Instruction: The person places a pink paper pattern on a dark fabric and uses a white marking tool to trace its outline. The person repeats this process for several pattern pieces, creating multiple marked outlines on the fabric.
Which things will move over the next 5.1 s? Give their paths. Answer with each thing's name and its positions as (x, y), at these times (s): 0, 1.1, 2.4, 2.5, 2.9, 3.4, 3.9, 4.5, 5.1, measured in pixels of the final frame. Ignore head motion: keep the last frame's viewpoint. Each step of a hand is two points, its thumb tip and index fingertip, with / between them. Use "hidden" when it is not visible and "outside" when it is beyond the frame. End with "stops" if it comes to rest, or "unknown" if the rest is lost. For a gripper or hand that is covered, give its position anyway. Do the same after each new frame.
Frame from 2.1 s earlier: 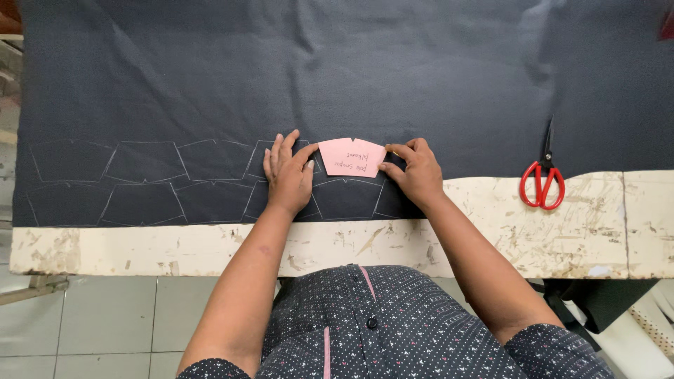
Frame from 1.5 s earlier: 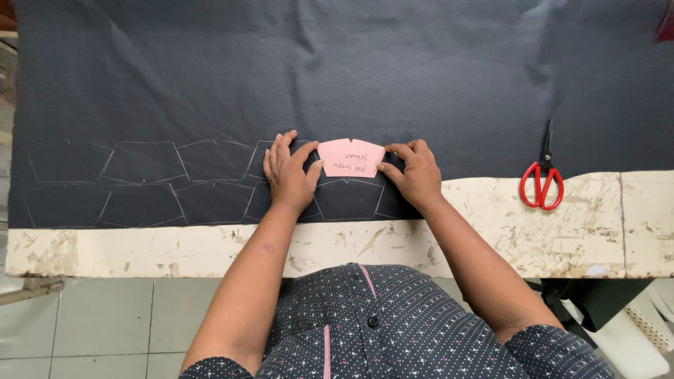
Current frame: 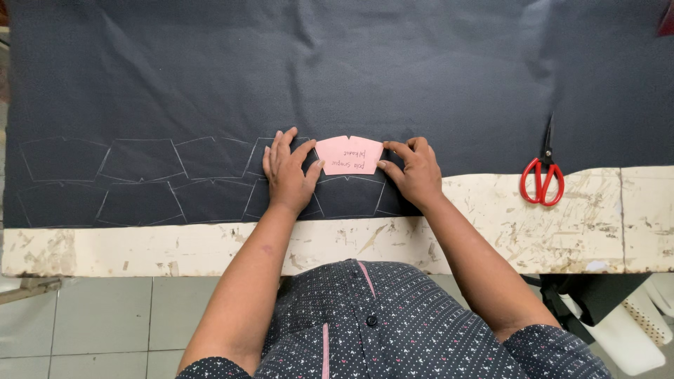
thin marking pen: (392, 144) (395, 144) (324, 140) (322, 137) (347, 130) (361, 131) (397, 137) (387, 170) (345, 173)
left hand: (322, 164)/(314, 144) (366, 193)/(361, 164) (379, 200)/(367, 172) (378, 201)/(367, 168) (376, 200)/(366, 160) (375, 203)/(366, 161) (370, 193)/(369, 166) (358, 137)/(358, 157) (351, 129)/(362, 154)
right hand: (379, 165)/(387, 146) (391, 146)/(393, 139) (319, 143)/(322, 140) (318, 136)/(321, 134) (343, 130)/(346, 125) (360, 131)/(362, 128) (392, 137)/(394, 134) (385, 170)/(385, 168) (346, 179)/(345, 174)

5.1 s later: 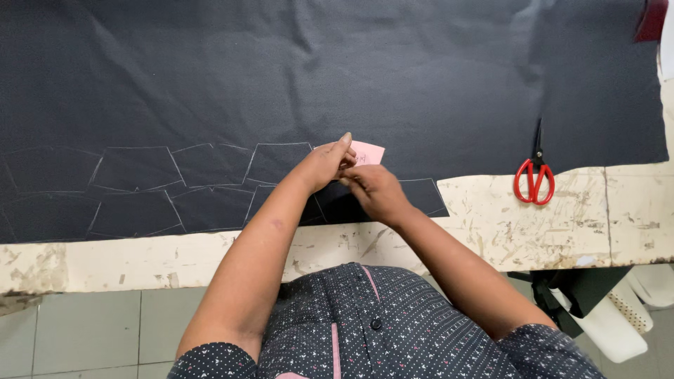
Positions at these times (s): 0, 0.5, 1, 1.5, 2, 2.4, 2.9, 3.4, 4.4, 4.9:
pink paper pattern: (352, 160) (349, 161) (411, 151) (400, 155) (395, 157) stops
thin marking pen: (343, 177) (381, 148) (452, 170) (439, 159) (435, 155) (437, 157) (438, 161) (437, 159) (436, 160) (434, 126)
left hand: (348, 132)/(359, 157) (322, 148)/(331, 166) (355, 168)/(349, 160) (365, 174)/(364, 165) (363, 172)/(362, 171) (363, 174)/(363, 173) (364, 174)/(364, 173) (363, 174)/(362, 173) (370, 175)/(365, 171) (421, 200)/(406, 168)
right hand: (345, 183)/(343, 178) (365, 176)/(383, 149) (440, 168)/(443, 162) (428, 173)/(427, 152) (424, 169)/(421, 149) (424, 173)/(423, 153) (425, 175)/(425, 158) (424, 173)/(424, 159) (425, 173)/(424, 159) (441, 129)/(432, 131)

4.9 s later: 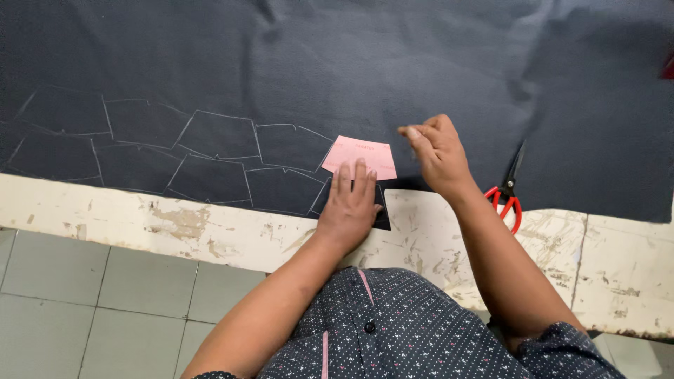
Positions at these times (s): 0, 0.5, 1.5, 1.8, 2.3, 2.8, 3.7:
thin marking pen: (406, 131) (332, 148) (376, 136) (404, 140) (409, 177) (388, 181) (360, 179)
left hand: (381, 208)/(371, 171) (383, 208)/(370, 168) (384, 208)/(374, 167) (378, 205)/(375, 170) (374, 170)/(369, 173) (365, 136)/(362, 161) (361, 125)/(363, 156)
right hand: (412, 135)/(405, 136) (324, 150)/(331, 150) (374, 134)/(378, 132) (400, 138)/(405, 137) (411, 177)/(413, 176) (385, 182)/(390, 178) (360, 181)/(362, 176)

